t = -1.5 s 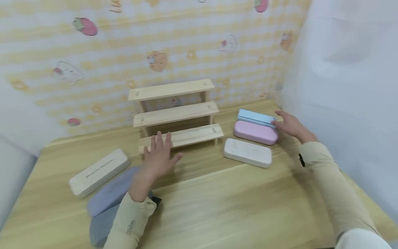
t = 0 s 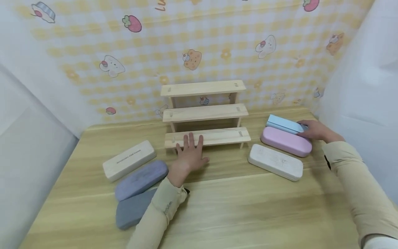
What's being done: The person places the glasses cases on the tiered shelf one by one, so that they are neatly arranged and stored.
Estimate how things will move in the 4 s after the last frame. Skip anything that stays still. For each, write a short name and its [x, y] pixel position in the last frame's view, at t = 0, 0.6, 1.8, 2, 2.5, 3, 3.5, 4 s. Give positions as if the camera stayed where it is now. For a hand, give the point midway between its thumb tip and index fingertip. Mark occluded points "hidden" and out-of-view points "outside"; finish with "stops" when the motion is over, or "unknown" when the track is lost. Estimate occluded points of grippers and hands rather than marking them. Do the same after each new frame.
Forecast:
light blue glasses case: [287, 124] [288, 122] [275, 89] [265, 84] [230, 80] [207, 82] [193, 82] [186, 84]
right hand: [298, 129] [300, 125] [284, 91] [275, 85] [240, 80] [217, 78] [203, 78] [196, 80]

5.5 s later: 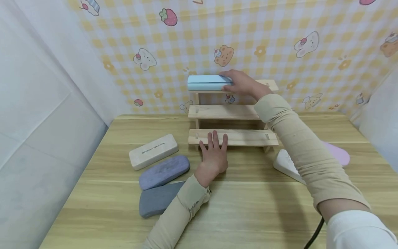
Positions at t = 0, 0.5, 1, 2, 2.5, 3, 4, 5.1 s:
pink glasses case: [335, 154] [335, 154] [335, 154] [335, 154] [333, 150] [330, 148] [346, 139] [341, 111]
right hand: [218, 79] [219, 78] [276, 77] [328, 139] [328, 151] [326, 153] [329, 140] [319, 111]

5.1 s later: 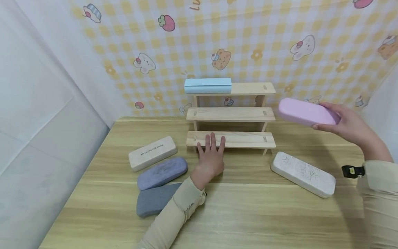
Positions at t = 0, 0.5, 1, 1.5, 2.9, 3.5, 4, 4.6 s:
pink glasses case: [308, 113] [301, 105] [291, 98] [282, 92] [265, 85] [257, 84] stops
right hand: [315, 113] [309, 105] [299, 97] [291, 92] [280, 82] [273, 81] [273, 81] [292, 92]

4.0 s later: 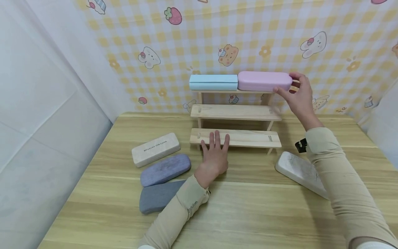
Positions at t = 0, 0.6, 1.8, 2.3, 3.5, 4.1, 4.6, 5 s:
white patterned glasses case: [303, 174] [303, 174] [310, 175] [310, 174] [310, 170] [309, 168] [309, 166] [305, 161]
right hand: [282, 79] [301, 91] [318, 173] [316, 177] [325, 169] [324, 166] [325, 163] [321, 160]

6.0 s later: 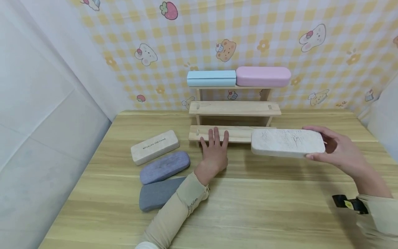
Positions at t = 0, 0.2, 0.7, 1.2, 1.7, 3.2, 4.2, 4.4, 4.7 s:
white patterned glasses case: [288, 142] [285, 138] [275, 131] [265, 123] [254, 120] [221, 108] [214, 106] stops
right hand: [305, 143] [303, 139] [291, 131] [281, 123] [269, 118] [234, 104] [225, 102] stops

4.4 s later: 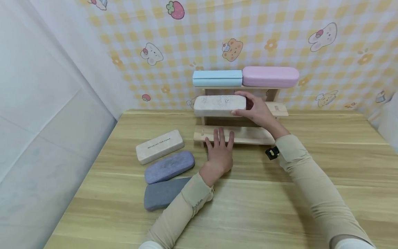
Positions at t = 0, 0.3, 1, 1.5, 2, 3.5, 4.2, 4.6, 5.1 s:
right hand: [232, 102] [232, 102] [232, 103] [232, 103] [232, 102] [233, 102] [237, 99] [264, 101] [286, 110]

